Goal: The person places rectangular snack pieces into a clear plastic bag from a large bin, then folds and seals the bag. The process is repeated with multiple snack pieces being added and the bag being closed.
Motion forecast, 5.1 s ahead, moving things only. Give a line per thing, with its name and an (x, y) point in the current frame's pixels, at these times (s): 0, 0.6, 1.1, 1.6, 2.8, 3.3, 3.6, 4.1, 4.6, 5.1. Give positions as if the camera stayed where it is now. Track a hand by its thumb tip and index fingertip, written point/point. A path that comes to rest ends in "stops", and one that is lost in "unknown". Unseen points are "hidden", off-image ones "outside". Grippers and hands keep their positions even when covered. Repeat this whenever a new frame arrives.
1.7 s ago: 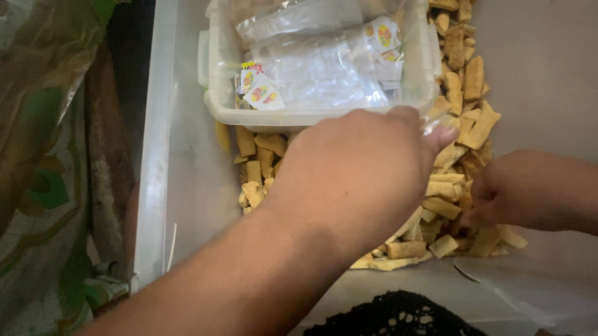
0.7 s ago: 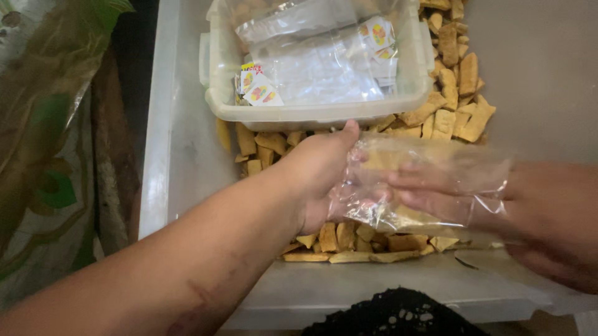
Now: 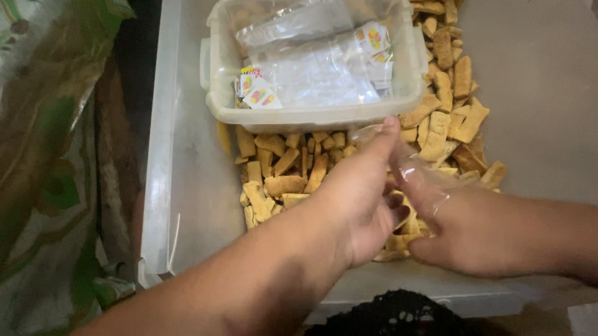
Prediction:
clear plastic bag: (411, 170) (378, 179) (357, 191) (357, 181) (348, 187) (349, 192) (331, 183) (330, 188) (330, 192) (343, 192)
left hand: (391, 125)/(408, 143) (357, 137)/(361, 143) (352, 170)/(364, 169) (342, 141)/(353, 135) (348, 158)/(350, 154) (349, 169)/(362, 162) (327, 144)/(340, 141) (338, 154)/(351, 154) (342, 168)/(362, 160) (346, 169)/(348, 154)
right hand: (403, 243)/(387, 154) (463, 201)/(464, 199) (427, 236)/(381, 206) (432, 240)/(420, 231) (455, 235)/(441, 215) (424, 231)/(418, 134) (455, 245)/(447, 218) (350, 254)/(309, 247) (425, 207)/(413, 208) (452, 133)/(434, 118)

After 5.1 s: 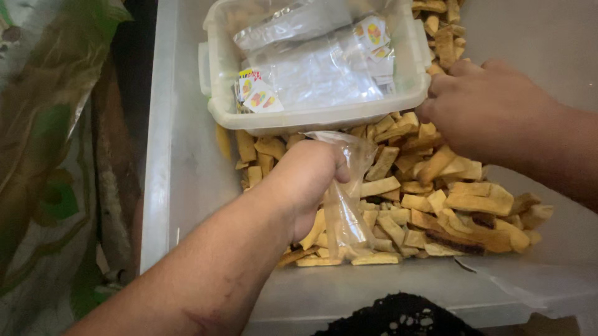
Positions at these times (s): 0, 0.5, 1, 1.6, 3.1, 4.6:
handful of rectangular yellow snack pieces: hidden hidden hidden hidden (414, 173) (405, 184)
right hand: (456, 131)/(437, 116) (436, 178)/(422, 165) (437, 190)/(422, 165) (433, 191)/(419, 163) (432, 188)/(430, 177) (432, 177)/(412, 163)

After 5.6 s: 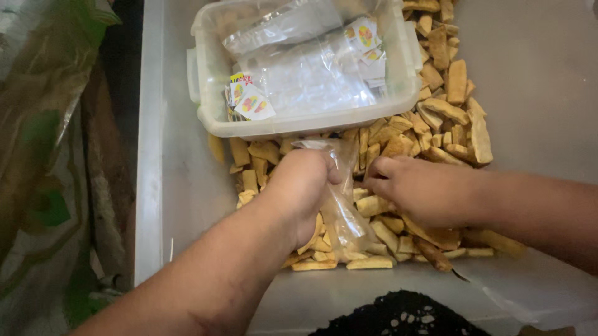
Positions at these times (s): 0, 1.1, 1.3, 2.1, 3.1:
handful of rectangular yellow snack pieces: (375, 204) (394, 191) (407, 165) (385, 218) (385, 173)
left hand: (335, 171)/(338, 165) (325, 155)/(330, 151) (326, 156)/(331, 150) (329, 157)/(335, 154) (321, 149)/(329, 151)
right hand: (403, 204)/(364, 183) (402, 205)/(405, 194) (418, 179)/(433, 165) (407, 226)/(386, 215) (392, 195)/(388, 173)

